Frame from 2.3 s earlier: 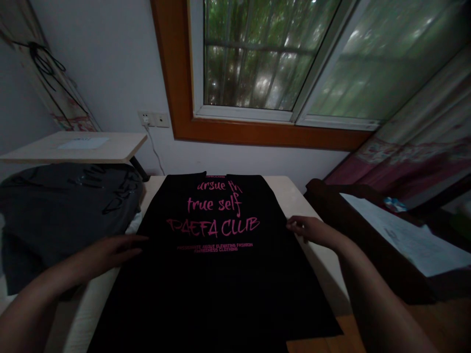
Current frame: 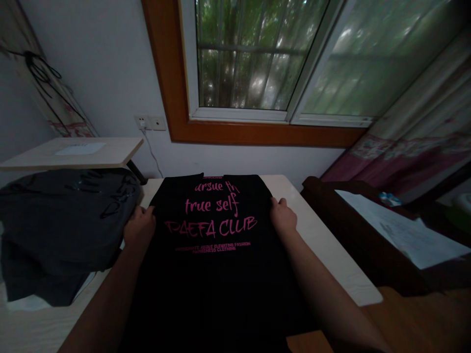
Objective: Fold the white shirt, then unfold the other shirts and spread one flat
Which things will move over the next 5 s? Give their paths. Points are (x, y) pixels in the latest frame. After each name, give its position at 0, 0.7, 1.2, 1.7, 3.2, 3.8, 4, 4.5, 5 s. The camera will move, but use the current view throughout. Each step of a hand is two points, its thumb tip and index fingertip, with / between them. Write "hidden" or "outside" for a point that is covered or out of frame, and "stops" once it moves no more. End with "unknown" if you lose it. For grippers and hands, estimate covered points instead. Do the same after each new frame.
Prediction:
black T-shirt with pink lettering: (213, 245) (214, 246) (214, 246) (214, 256) (216, 267) (215, 271) stops
left hand: (152, 215)/(153, 207) (150, 228)/(150, 218) (142, 246)/(144, 230) unknown
right hand: (275, 206)/(271, 201) (276, 211)/(275, 205) (278, 221)/(278, 212) (286, 230)/(284, 219) (283, 217)/(281, 205) (280, 215)/(275, 204) (285, 222)/(277, 208) (286, 218)/(279, 205) (246, 199)/(243, 192)

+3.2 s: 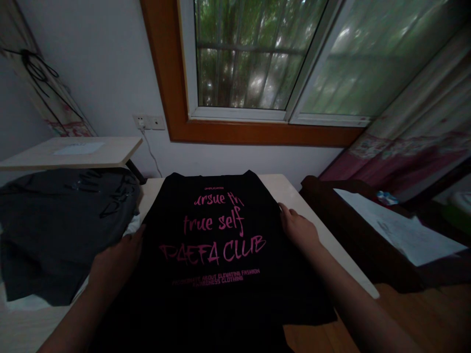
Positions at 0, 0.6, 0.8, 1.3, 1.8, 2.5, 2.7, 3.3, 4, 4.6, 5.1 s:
left hand: (139, 244)/(144, 227) (140, 235)/(147, 220) (138, 245)/(145, 228) (144, 235)/(146, 229) (185, 206)/(183, 196) (190, 215)/(192, 204) (188, 218)/(191, 207) (189, 224)/(192, 211) stops
right hand: (282, 216)/(281, 205) (279, 215)/(275, 204) (284, 222)/(277, 207) (285, 218)/(278, 205) (246, 199)/(243, 191) (233, 209)/(232, 198) unknown

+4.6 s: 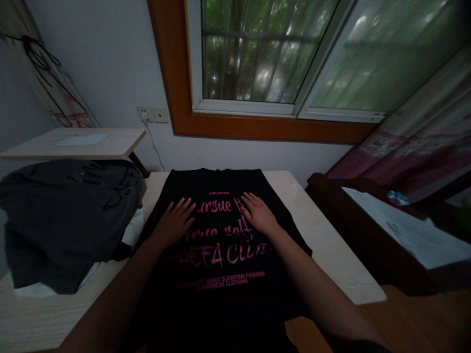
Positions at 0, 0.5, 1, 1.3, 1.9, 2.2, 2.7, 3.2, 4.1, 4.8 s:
black T-shirt with pink lettering: (219, 269) (219, 269) (219, 269) (219, 269) (219, 269) (219, 269) (220, 269) (219, 266) (218, 257) (221, 257)

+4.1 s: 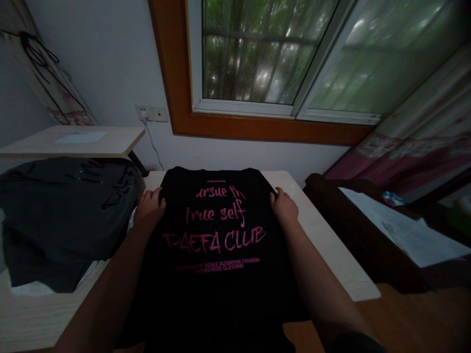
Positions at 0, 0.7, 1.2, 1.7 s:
left hand: (164, 199)/(161, 188) (154, 228)/(155, 212) (150, 235)/(156, 219) (154, 222)/(160, 209)
right hand: (272, 194)/(277, 189) (287, 220)/(289, 211) (290, 222)/(288, 212) (286, 214)/(282, 205)

